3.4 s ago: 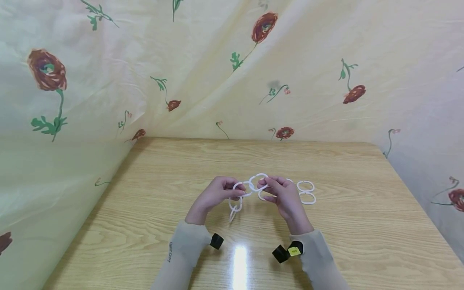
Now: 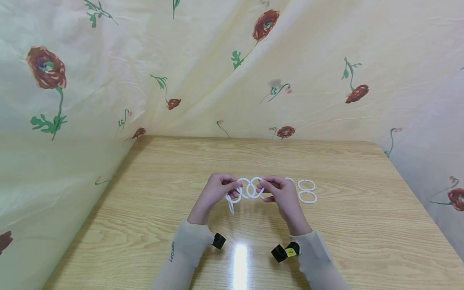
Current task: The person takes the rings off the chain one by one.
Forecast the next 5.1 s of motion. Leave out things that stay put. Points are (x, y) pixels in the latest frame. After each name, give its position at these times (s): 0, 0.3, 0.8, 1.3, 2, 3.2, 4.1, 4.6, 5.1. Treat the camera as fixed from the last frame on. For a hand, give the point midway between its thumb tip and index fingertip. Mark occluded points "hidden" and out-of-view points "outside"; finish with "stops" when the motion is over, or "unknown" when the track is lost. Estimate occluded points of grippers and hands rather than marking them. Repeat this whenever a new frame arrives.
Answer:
white plastic ring: (256, 188) (257, 187) (258, 185) (260, 182) (261, 185) (248, 194) stops
right hand: (267, 182) (269, 181) (271, 179) (273, 178) (274, 183) (262, 192) (268, 188) (259, 187) (257, 190)

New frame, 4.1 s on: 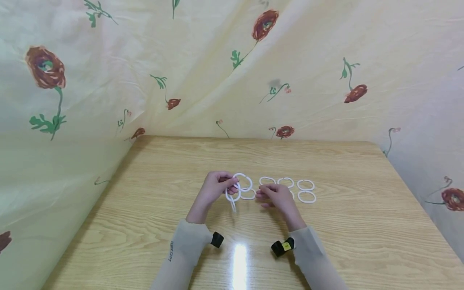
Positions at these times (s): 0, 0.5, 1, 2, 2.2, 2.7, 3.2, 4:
white plastic ring: (242, 182) (242, 182) (243, 181) (253, 175) (253, 176) (253, 180) (252, 183) (250, 186)
white plastic ring: (233, 193) (233, 192) (234, 192) (241, 183) stops
white plastic ring: (233, 204) (233, 204) (233, 202) (240, 198) (240, 198) stops
right hand: (267, 188) (258, 187) (256, 190) (266, 178) (267, 177) (266, 178) (265, 179) (262, 181)

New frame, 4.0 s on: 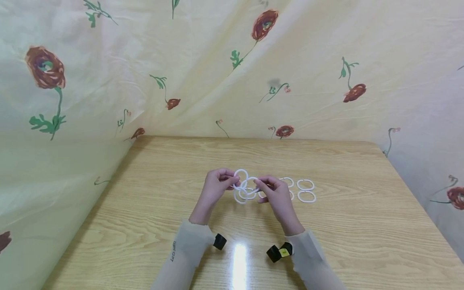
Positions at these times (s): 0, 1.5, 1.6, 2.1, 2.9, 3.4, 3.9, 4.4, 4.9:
white plastic ring: (250, 185) (253, 185) (252, 185) (254, 183) (255, 177) (251, 180) stops
right hand: (262, 181) (265, 183) (265, 183) (266, 180) (268, 176) (264, 178) (265, 179) (265, 175) (257, 172)

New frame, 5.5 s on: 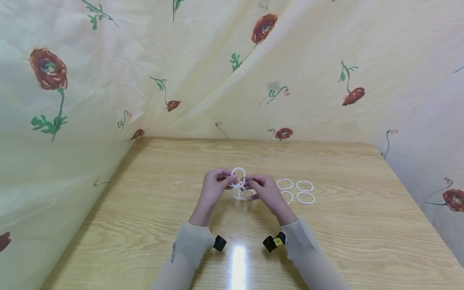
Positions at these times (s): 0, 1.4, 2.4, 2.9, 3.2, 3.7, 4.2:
white plastic ring: (240, 192) (244, 179) (250, 177) (248, 178) stops
right hand: (253, 180) (258, 179) (263, 174) stops

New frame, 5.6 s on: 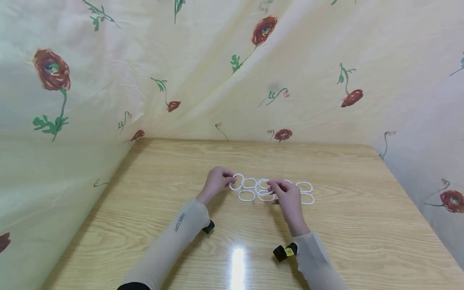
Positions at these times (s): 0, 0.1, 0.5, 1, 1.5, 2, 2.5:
white plastic ring: (265, 188) (265, 189) (263, 190) (263, 190) (263, 191) (258, 191) (250, 191)
right hand: (276, 182) (277, 182) (275, 184) (275, 185) (275, 184) (270, 185) (263, 185)

